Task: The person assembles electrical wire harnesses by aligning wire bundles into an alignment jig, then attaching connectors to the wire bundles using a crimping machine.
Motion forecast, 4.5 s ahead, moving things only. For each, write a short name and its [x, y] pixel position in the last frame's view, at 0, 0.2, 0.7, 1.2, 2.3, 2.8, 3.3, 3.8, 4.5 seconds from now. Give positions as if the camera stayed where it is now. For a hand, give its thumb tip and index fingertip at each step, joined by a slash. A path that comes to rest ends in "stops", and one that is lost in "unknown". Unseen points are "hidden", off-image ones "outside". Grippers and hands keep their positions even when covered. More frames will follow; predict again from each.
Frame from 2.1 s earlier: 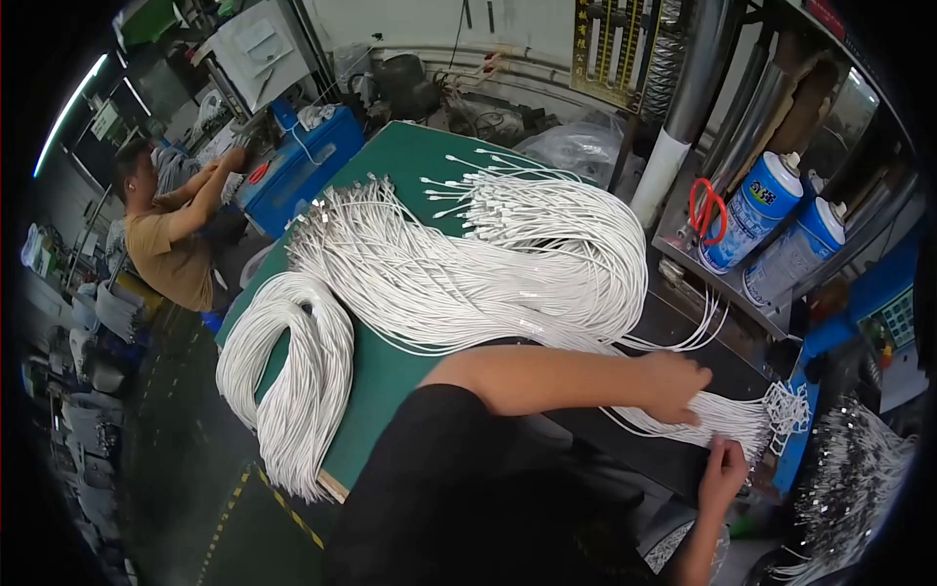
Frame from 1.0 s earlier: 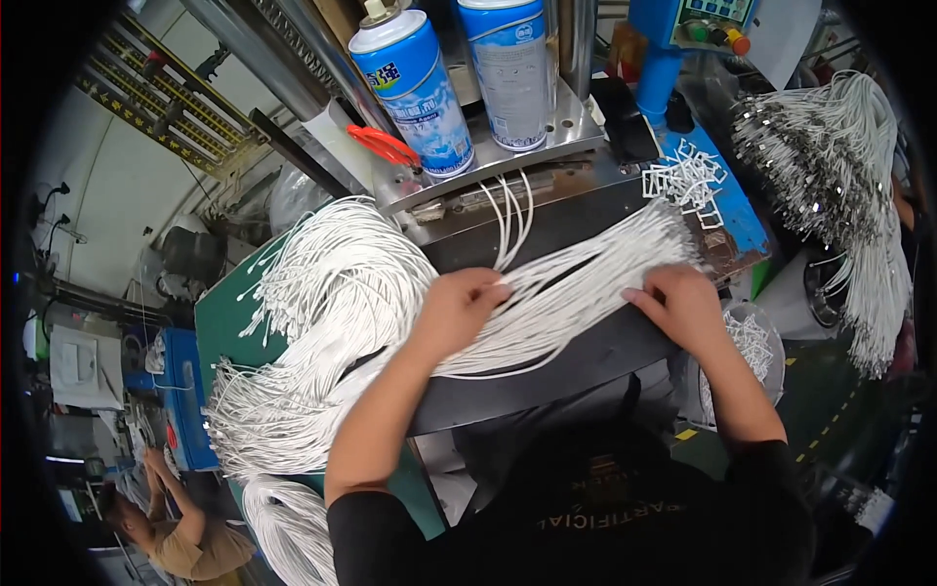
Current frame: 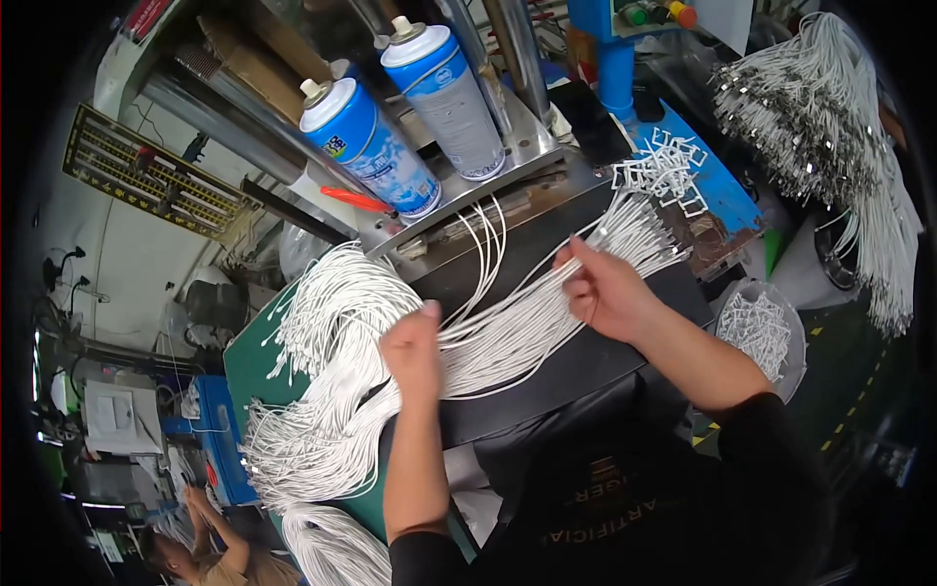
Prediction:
small bunch of four white cables: [505, 303] [541, 399] [526, 377] [536, 365] [531, 369] [543, 375] stops
metal jig bar: hidden hidden hidden [482, 233] [498, 251] [532, 263] [554, 266] stops
white plastic runner frame: hidden hidden hidden hidden hidden hidden hidden [444, 212] [567, 153]
left hand: [431, 313]/[443, 322] [550, 313]/[565, 299] [486, 274]/[494, 268] [505, 278]/[507, 269] [483, 272]/[493, 273] [458, 273]/[457, 264] [467, 248]/[470, 247] [460, 251]/[471, 245] [431, 311]/[426, 305]
right hand: [559, 277]/[546, 286] [556, 262]/[538, 258] [488, 234]/[489, 218] [506, 244]/[488, 236] [510, 279]/[500, 253] [544, 283]/[538, 259] [504, 202]/[506, 192] [475, 180]/[484, 181] [557, 185]/[561, 175]

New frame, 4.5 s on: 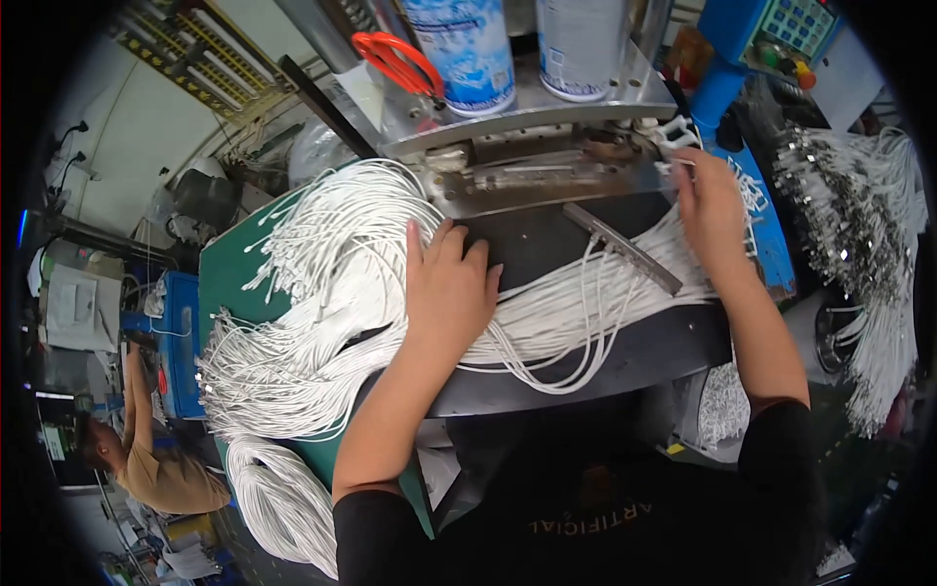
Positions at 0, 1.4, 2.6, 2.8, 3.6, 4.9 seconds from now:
long bundle of white cables with metal plugs: [542, 311] [542, 311] [542, 311] [542, 311] [646, 272] [542, 305]
small bunch of four white cables: [586, 366] [558, 221] [555, 210] stops
white plastic runner frame: [674, 138] hidden [688, 177] [688, 177] [711, 182] hidden
left hand: [488, 260]/[482, 251] [545, 143]/[520, 124] [457, 398]/[473, 344] [460, 399]/[467, 341] [679, 271]/[666, 242] [501, 286]/[492, 287]
right hand: [674, 167]/[677, 159] [536, 112]/[534, 96] [670, 358]/[654, 311] [676, 360]/[662, 315] [720, 241]/[741, 198] [685, 256]/[671, 223]

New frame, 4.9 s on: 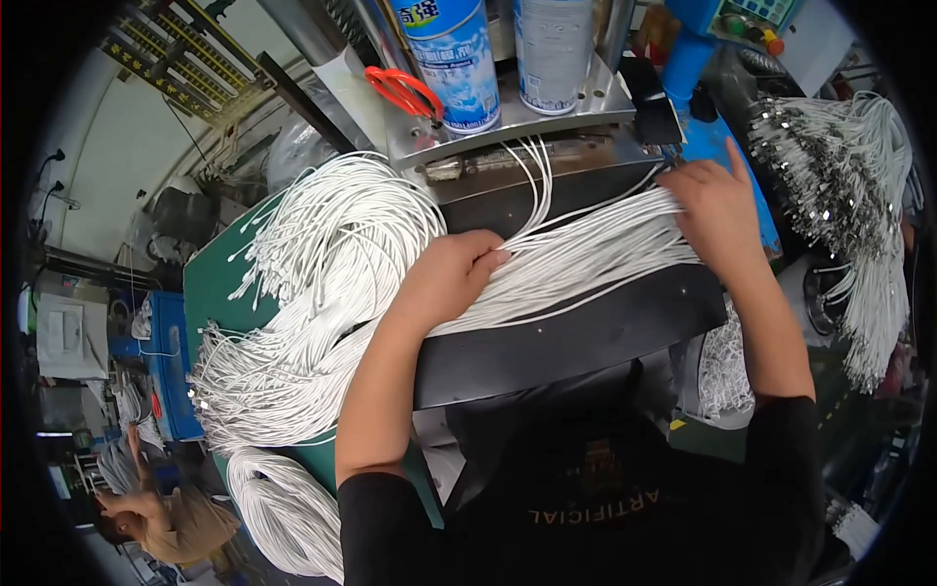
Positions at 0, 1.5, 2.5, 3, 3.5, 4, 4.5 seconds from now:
small bunch of four white cables: [539, 198] [539, 198] [539, 198] [539, 198] [539, 198] [539, 198] [547, 174]
small bunch of four white cables: [571, 223] [569, 347] [587, 323] [583, 329] [589, 320] [603, 335] [597, 333]
metal jig bar: hidden hidden [554, 162] [560, 183] [576, 173] [613, 203] [624, 213]
left hand: [502, 253]/[492, 256] [580, 217]/[591, 220] [576, 204]/[579, 213] [567, 206]/[574, 208] [563, 194]/[570, 199] [519, 168]/[512, 162] [546, 151]/[555, 160]
right hand: [682, 212]/[666, 181] [573, 189]/[557, 172] [592, 182]/[574, 166] [589, 209]/[578, 185] [600, 211]/[593, 182] [635, 224]/[630, 194] [569, 81]/[568, 61]

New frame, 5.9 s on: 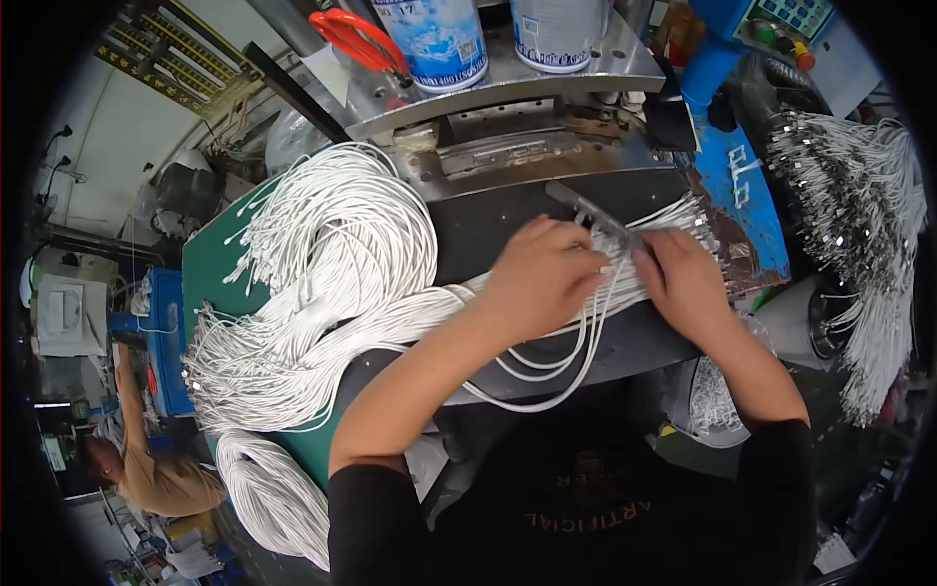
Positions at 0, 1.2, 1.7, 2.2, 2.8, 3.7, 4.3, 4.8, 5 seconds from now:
long bundle of white cables with metal plugs: [461, 305] [461, 305] [461, 305] [461, 305] [461, 305] [461, 305] [461, 305] [570, 297] [548, 291]
small bunch of four white cables: [571, 363] [527, 224] [523, 186] [538, 193] stops
left hand: [598, 281]/[598, 262] [518, 129]/[490, 110] [524, 207]/[522, 210] [536, 195]/[525, 174] [495, 232]/[491, 224] [440, 390]/[440, 335] [434, 405]/[426, 347] [557, 315]/[537, 277] [504, 304]/[495, 282]
right hand: [645, 256]/[648, 236] [526, 95]/[531, 88] [534, 89]/[533, 67] [532, 95]/[530, 80] [518, 118]/[533, 101] [662, 354]/[648, 298] [669, 372]/[663, 313] [678, 316]/[688, 318] [665, 298]/[671, 295]

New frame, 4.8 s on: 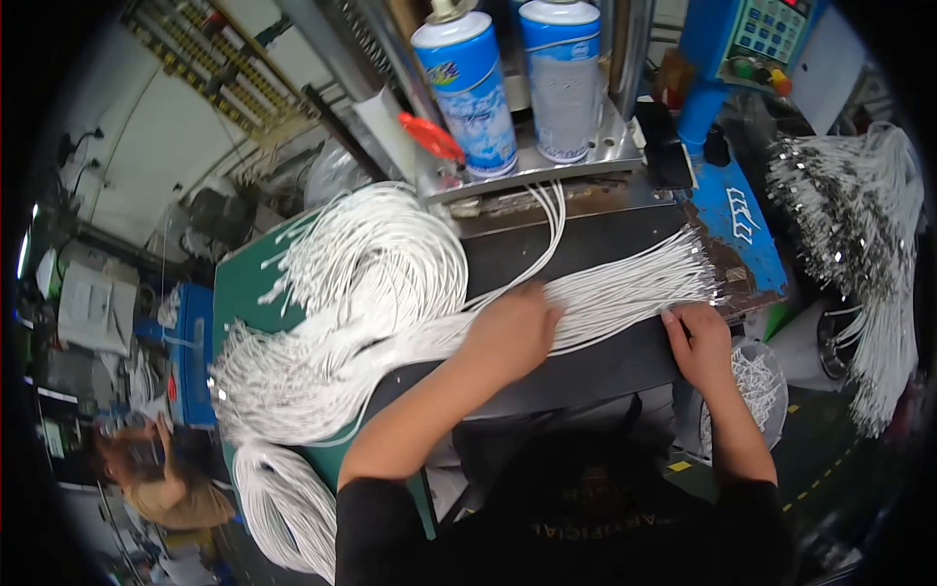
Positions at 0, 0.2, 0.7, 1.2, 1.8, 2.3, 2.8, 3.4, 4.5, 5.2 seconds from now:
long bundle of white cables with metal plugs: [574, 305] [555, 306] [549, 293] [550, 321] stops
small bunch of four white cables: [555, 231] [555, 231] [555, 231] [555, 231] [555, 231] [555, 231] [555, 231] [555, 231] [555, 231] [525, 253]
small bunch of four white cables: hidden hidden [569, 241] [562, 249] [554, 286] [554, 364] [568, 361] [575, 367] [590, 369] [590, 376]
metal jig bar: hidden hidden hidden hidden hidden hidden [601, 244] [543, 220] [589, 243] [590, 289]
left hand: [563, 316]/[546, 288] [520, 310]/[512, 293] [502, 281]/[498, 281] [511, 278]/[508, 286] [551, 262]/[561, 277] [561, 247]/[568, 246] [554, 249]/[558, 246] [560, 259]/[566, 262] [531, 226]/[541, 224] [507, 252]/[517, 246]
right hand: [664, 312]/[674, 314] [651, 297]/[657, 295] [671, 228]/[666, 207] [602, 274]/[614, 268] [618, 266]/[603, 264] [568, 227]/[558, 215] [604, 246]/[603, 254] [576, 237]/[563, 228] [600, 269]/[599, 248] [557, 254]/[556, 248]

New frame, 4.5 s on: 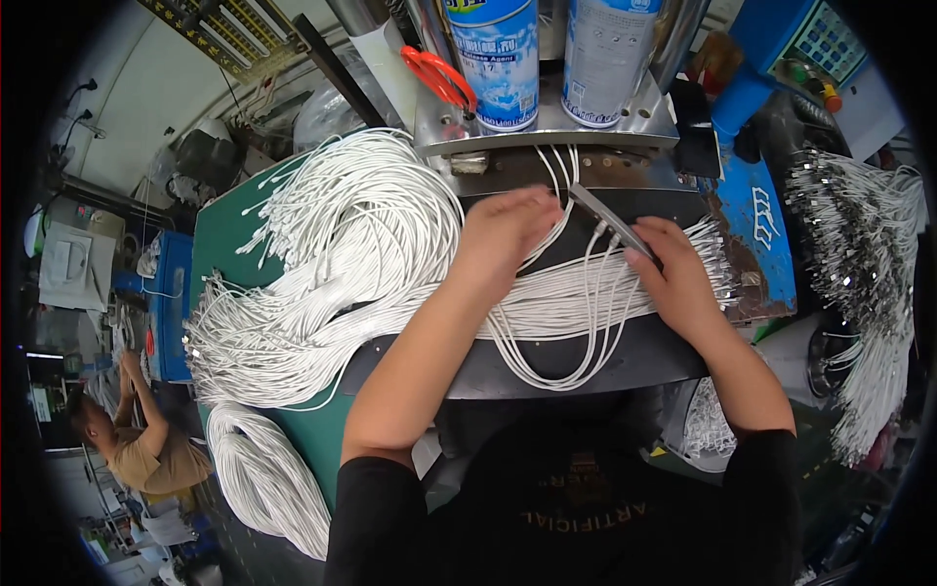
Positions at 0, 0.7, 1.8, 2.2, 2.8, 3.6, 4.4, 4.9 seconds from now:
small bunch of four white cables: [562, 183] [538, 221] [463, 212] hidden hidden hidden hidden hidden
small bunch of four white cables: [589, 359] [588, 367] [588, 367] [589, 357] [551, 117] [557, 215] stops
metal jig bar: [615, 223] [609, 276] [644, 247] [627, 234] hidden hidden hidden hidden
white plastic runner frame: hidden hidden [539, 163] [735, 220] stops
left hand: [553, 194]/[563, 193] [519, 221]/[531, 215] [421, 219]/[437, 226] [561, 268]/[562, 257] [582, 135]/[574, 144] [554, 120]/[518, 103] [460, 379]/[467, 319] [399, 425]/[394, 373]
right hand: [626, 257]/[627, 232] [579, 231]/[577, 223] [557, 144]/[565, 134] [682, 237]/[689, 224] [579, 107]/[582, 94] [566, 95]/[564, 83] [657, 364]/[645, 308] [642, 419]/[634, 366]

